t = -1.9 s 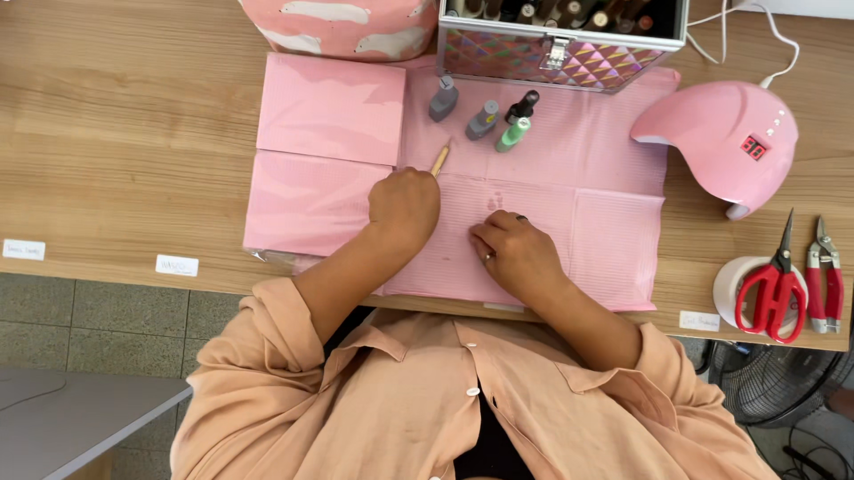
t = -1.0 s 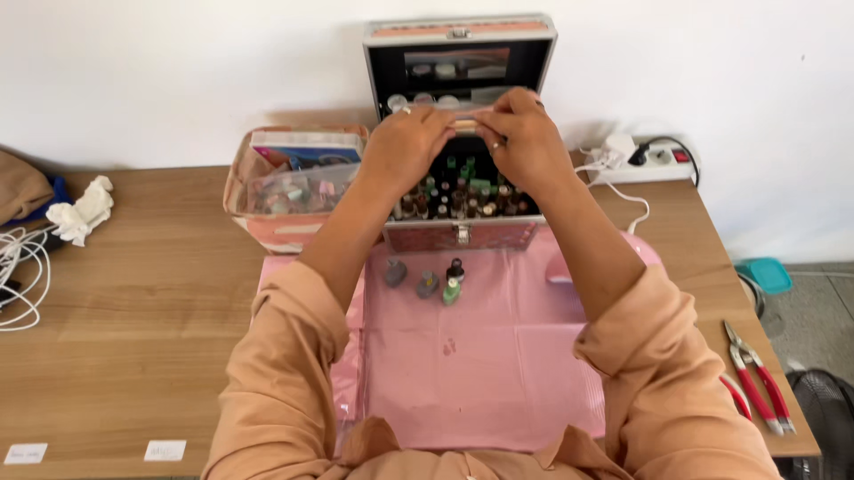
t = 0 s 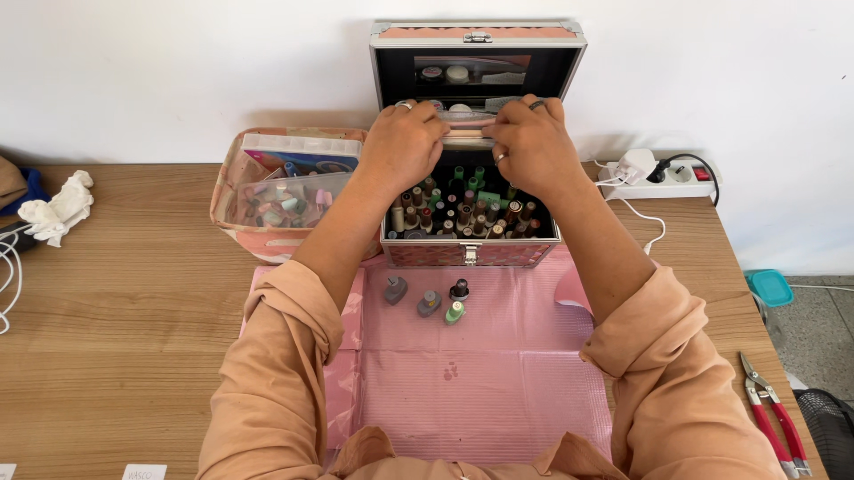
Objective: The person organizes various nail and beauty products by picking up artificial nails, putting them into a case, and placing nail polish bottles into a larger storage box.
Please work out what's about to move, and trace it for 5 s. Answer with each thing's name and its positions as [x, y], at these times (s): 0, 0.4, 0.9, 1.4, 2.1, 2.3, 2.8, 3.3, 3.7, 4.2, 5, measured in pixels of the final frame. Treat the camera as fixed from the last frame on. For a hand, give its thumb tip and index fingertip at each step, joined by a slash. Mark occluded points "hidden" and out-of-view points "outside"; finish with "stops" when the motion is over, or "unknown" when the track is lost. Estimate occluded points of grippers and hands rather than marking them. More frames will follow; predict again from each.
gray nail polish bottle: [428, 303] [428, 303] [428, 303] [428, 303] [428, 303] [428, 303] [428, 322] [457, 341] [471, 347] [430, 320] [428, 329]
mint green nail polish bottle: [454, 312] [454, 312] [454, 312] [454, 312] [454, 312] [454, 312] [458, 327] [459, 362] [459, 362] [459, 362] [466, 334]
left hand: [440, 135]/[436, 140] [428, 116]/[432, 115] [426, 136]/[428, 136] [435, 236]/[441, 235] [428, 217]/[431, 214] [419, 322]/[421, 306] [424, 325]/[425, 309] [453, 341]/[456, 321] [484, 325]/[487, 329] [436, 321]/[439, 307] [470, 358]/[462, 334]
right hand: [501, 140]/[493, 139] [486, 117]/[481, 116] [489, 127]/[496, 131] [498, 236]/[495, 240] [522, 206]/[518, 197] [470, 322]/[469, 309] [457, 332]/[460, 319] [465, 373]/[471, 318] [482, 354]/[466, 339] [467, 360]/[460, 329] [459, 344]/[458, 323]

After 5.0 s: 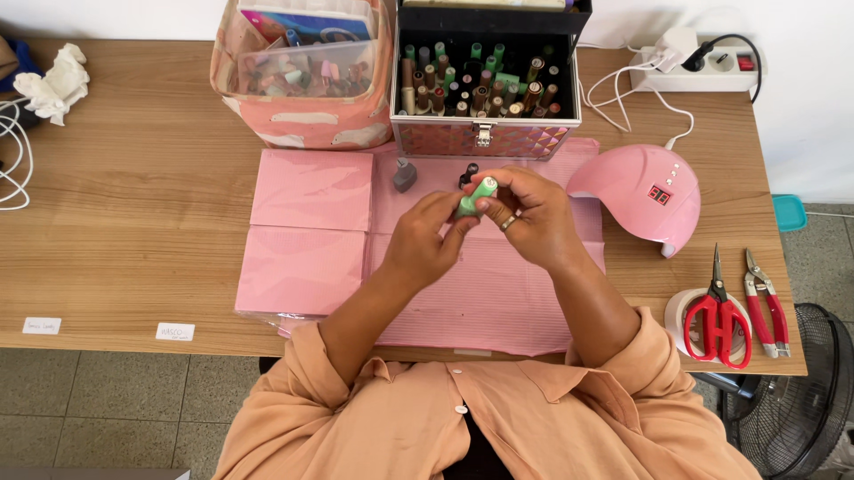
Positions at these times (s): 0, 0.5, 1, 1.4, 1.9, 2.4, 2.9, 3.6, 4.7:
gray nail polish bottle: [404, 175] [404, 175] [404, 175] [404, 175] [404, 175] [405, 165] [474, 182] [527, 127] [435, 89]
gray nail polish bottle: [438, 202] [436, 205] [436, 205] [436, 205] [436, 205] [436, 205] [437, 200] [438, 193] [416, 162]
mint green nail polish bottle: [476, 196] [470, 225] stops
left hand: [479, 219]/[473, 196] [436, 172]/[432, 161] [427, 167]/[422, 156] [474, 191]/[476, 172] [422, 172]/[410, 130] [417, 179]/[401, 159] [480, 203]/[470, 190] [439, 201]/[438, 186] [424, 170]/[418, 161]
right hand: [469, 200]/[469, 179] [468, 233]/[466, 217] [470, 179]/[466, 155] [477, 165]/[470, 148] [475, 167]/[481, 150] [471, 195]/[473, 168] [468, 182]/[462, 169] [530, 121]/[540, 103] [463, 54]/[458, 58]

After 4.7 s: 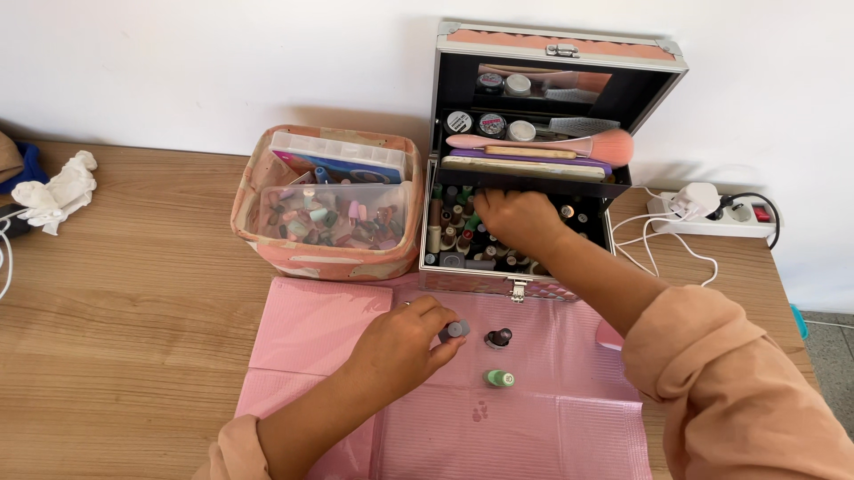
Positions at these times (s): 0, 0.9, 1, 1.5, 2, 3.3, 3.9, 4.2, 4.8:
gray nail polish bottle: [452, 332] [455, 214] [457, 218] [461, 236] [464, 239] [463, 249] [461, 248] [463, 247] [471, 237]
left hand: [459, 338]/[452, 325] [453, 223]/[456, 201] [454, 224]/[459, 204] [460, 241]/[462, 220] [462, 244]/[465, 222] [463, 258]/[465, 235] [461, 256]/[466, 232] [461, 256]/[468, 233] [465, 242]/[474, 220]
right hand: [495, 201]/[490, 206] [513, 196]/[498, 187] [511, 208]/[500, 197] [512, 209]/[507, 206] [482, 188]/[509, 173] [493, 208]/[498, 207] [488, 193]/[498, 196] [486, 197]/[490, 190] [510, 210]/[493, 190]

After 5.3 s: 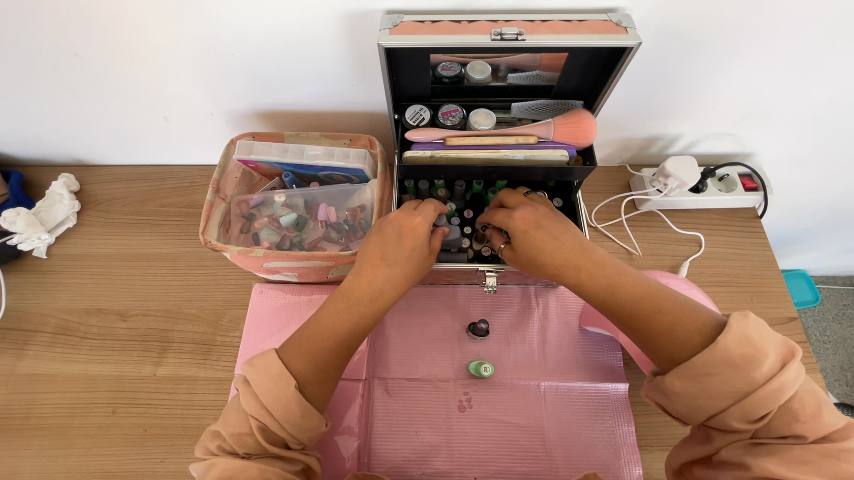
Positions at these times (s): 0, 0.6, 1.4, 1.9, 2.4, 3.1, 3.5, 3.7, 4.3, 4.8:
black nail polish bottle: [478, 328] [478, 328] [478, 331] [569, 236] hidden hidden hidden hidden hidden hidden
left hand: [439, 230]/[442, 212] [454, 232]/[452, 219] [463, 227]/[458, 208] [458, 225]/[455, 221] [518, 208]/[510, 199] [516, 211]/[506, 201] [518, 207]/[504, 199] [515, 211]/[500, 212] [506, 221]/[515, 216] [501, 268]/[503, 256]
right hand: [490, 234]/[484, 225] [481, 247]/[477, 249] [475, 335]/[479, 323] [570, 247]/[573, 230] [549, 202]/[548, 201] [541, 195]/[543, 211] [541, 224]/[539, 212] [553, 214]/[535, 195] [539, 221]/[536, 216] [546, 216]/[544, 219]

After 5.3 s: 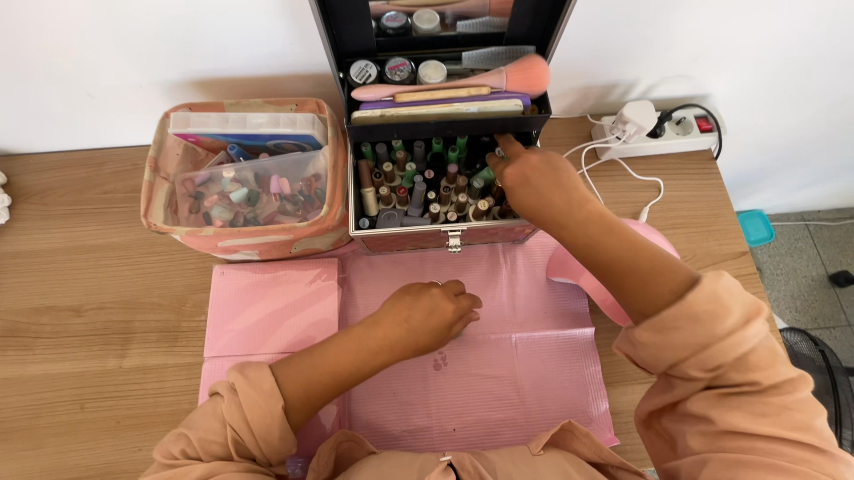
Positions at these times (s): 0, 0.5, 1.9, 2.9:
mint green nail polish bottle: [451, 313] [450, 299] [462, 171] [461, 190]
left hand: [473, 319]/[470, 307] [446, 312]/[446, 294] [448, 172]/[444, 170] [429, 458]/[424, 399]
right hand: [511, 174]/[497, 164] [470, 317]/[471, 299] [508, 183]/[508, 172] [488, 435]/[496, 382]

